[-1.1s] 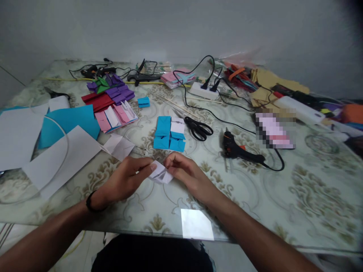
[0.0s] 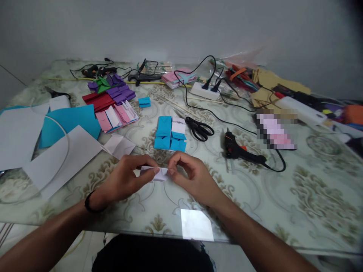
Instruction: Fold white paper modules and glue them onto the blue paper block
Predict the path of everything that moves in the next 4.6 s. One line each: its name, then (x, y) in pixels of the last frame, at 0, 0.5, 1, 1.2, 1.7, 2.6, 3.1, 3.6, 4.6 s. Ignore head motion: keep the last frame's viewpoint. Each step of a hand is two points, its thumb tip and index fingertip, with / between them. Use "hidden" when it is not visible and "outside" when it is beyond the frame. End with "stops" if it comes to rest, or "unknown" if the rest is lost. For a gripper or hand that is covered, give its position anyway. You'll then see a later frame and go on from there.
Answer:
white folded paper module: (157, 174) (158, 179) (158, 178) (158, 173) (160, 178) (161, 184) (165, 181) (161, 173) (155, 175)
left hand: (158, 170)/(159, 174) (162, 178)/(164, 181) (161, 178)/(160, 184) (158, 170)/(157, 177) (163, 185)/(153, 186) (158, 182)/(149, 195) (162, 179)/(158, 188) (161, 173)/(162, 175) (161, 176)/(163, 179)
right hand: (170, 172)/(171, 173) (170, 179)/(172, 180) (172, 178)/(173, 179) (168, 170)/(168, 170) (169, 173)/(172, 175) (166, 183)/(166, 187) (171, 180)/(172, 182) (169, 171)/(171, 173) (173, 175)/(174, 176)

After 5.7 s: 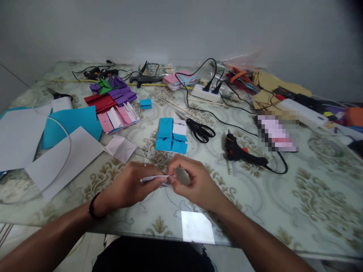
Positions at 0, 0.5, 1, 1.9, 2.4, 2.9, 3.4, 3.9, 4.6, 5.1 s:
white folded paper module: (157, 180) (156, 180) (160, 173) (159, 169) (159, 174) (156, 168) (154, 168) (157, 167) (157, 167) (162, 174)
left hand: (165, 179)/(164, 184) (160, 178)/(163, 180) (158, 167)/(158, 171) (155, 163)/(157, 167) (157, 168)/(158, 173) (153, 159)/(153, 165) (152, 159)/(153, 154) (153, 161)/(158, 154) (158, 169)/(163, 155) (159, 170)/(164, 167)
right hand: (171, 178)/(172, 180) (171, 180)/(171, 183) (167, 173)/(168, 174) (162, 167)/(165, 167) (161, 175)/(163, 174) (163, 169)/(163, 165) (164, 165)/(166, 174) (164, 167)/(171, 177) (166, 169)/(161, 154) (167, 162)/(169, 166)

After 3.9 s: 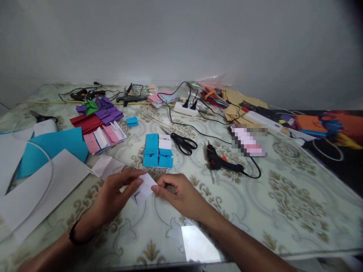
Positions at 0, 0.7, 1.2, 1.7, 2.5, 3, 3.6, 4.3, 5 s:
white folded paper module: (144, 187) (144, 186) (150, 194) (145, 190) (149, 194) (146, 199) stops
black hot glue gun: (221, 162) (221, 162) (221, 162) (221, 162) (203, 172) (186, 181) (176, 190) stops
left hand: (140, 181)/(146, 173) (146, 189)/(150, 174) (146, 191)/(151, 186) (142, 181)/(140, 187) (149, 186)/(143, 191) (146, 188)/(139, 192) (142, 191)/(139, 196) (143, 191)/(139, 196) (142, 189)/(137, 194)
right hand: (151, 187)/(158, 197) (154, 189)/(147, 174) (153, 181)/(156, 185) (215, 157)/(208, 151) unknown

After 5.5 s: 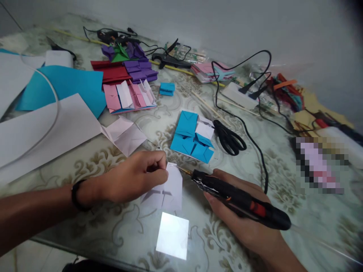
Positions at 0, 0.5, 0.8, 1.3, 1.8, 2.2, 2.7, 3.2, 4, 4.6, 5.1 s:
white folded paper module: (167, 189) (167, 185) (166, 181) (166, 179) (170, 181) (172, 182) (172, 183) (171, 184) (169, 175) (169, 173) (170, 169)
black hot glue gun: (239, 199) (240, 199) (242, 198) (241, 197) (236, 199) (231, 199) (233, 197) (235, 197) (240, 195) (236, 191) (284, 169)
left hand: (165, 173)/(155, 176) (164, 170)/(155, 174) (163, 166)/(154, 170) (163, 164)/(154, 169) (168, 165)/(162, 174) (167, 167)/(166, 176) (168, 168)/(165, 177) (167, 168)/(163, 177) (167, 161)/(159, 171) (165, 160)/(161, 168) (165, 154)/(160, 163)
right hand: (208, 188)/(224, 206) (208, 188)/(223, 206) (207, 187)/(220, 202) (207, 187)/(225, 205) (204, 190)/(210, 200) (201, 190)/(214, 205) (202, 187)/(221, 205) (204, 186)/(225, 206) (208, 183)/(230, 204) (206, 181)/(226, 199) (243, 168)/(249, 167)

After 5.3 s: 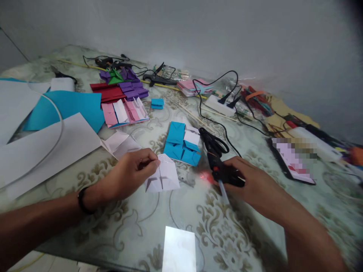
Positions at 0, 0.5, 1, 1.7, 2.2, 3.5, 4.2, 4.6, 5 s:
white folded paper module: (163, 174) (166, 183) (163, 184) (164, 185) (165, 180) (165, 189) (171, 195) (175, 199) (175, 188)
black hot glue gun: (221, 171) (236, 190) stops
black-handled scissors: (209, 140) (209, 140) (209, 140) (214, 131) (217, 133) stops
left hand: (158, 162)/(153, 171) (161, 167)/(156, 176) (160, 170)/(155, 179) (161, 171)/(156, 179) (160, 165)/(154, 175) (167, 178)/(171, 183) (172, 186)/(170, 195) (173, 190)/(168, 202) (171, 177)/(167, 187)
right hand: (219, 178)/(222, 172) (230, 180)/(229, 175) (237, 140)/(232, 143) (215, 132)/(220, 131) (193, 174)/(182, 163) (185, 175)/(175, 172) (171, 188)/(182, 201) (175, 186)/(179, 199) (173, 186)/(178, 195)

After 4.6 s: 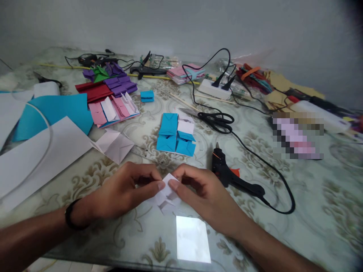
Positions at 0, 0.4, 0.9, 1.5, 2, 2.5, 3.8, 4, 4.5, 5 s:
white folded paper module: (168, 193) (167, 182) (165, 180) (161, 179) (159, 197) (160, 204) (157, 187) stops
clear plastic ruler: (161, 163) (161, 163) (161, 163) (161, 163) (159, 167) (171, 179) (195, 140) (195, 141) (191, 143) (188, 142)
left hand: (166, 184)/(162, 197) (162, 171)/(160, 181) (162, 174)/(154, 192) (159, 171)/(148, 186) (162, 198)/(158, 194) (165, 207)/(160, 207) (162, 178)/(159, 184) (162, 178)/(161, 182) (163, 179)/(163, 184) (161, 179)/(161, 185)
right hand: (166, 180)/(173, 192) (165, 180)/(172, 189) (171, 174)/(176, 186) (251, 123)/(240, 120) (175, 170)/(167, 166) (182, 186)/(184, 190) (169, 180)/(177, 174) (168, 180)/(176, 175) (168, 181)/(174, 175) (166, 184)/(171, 176)

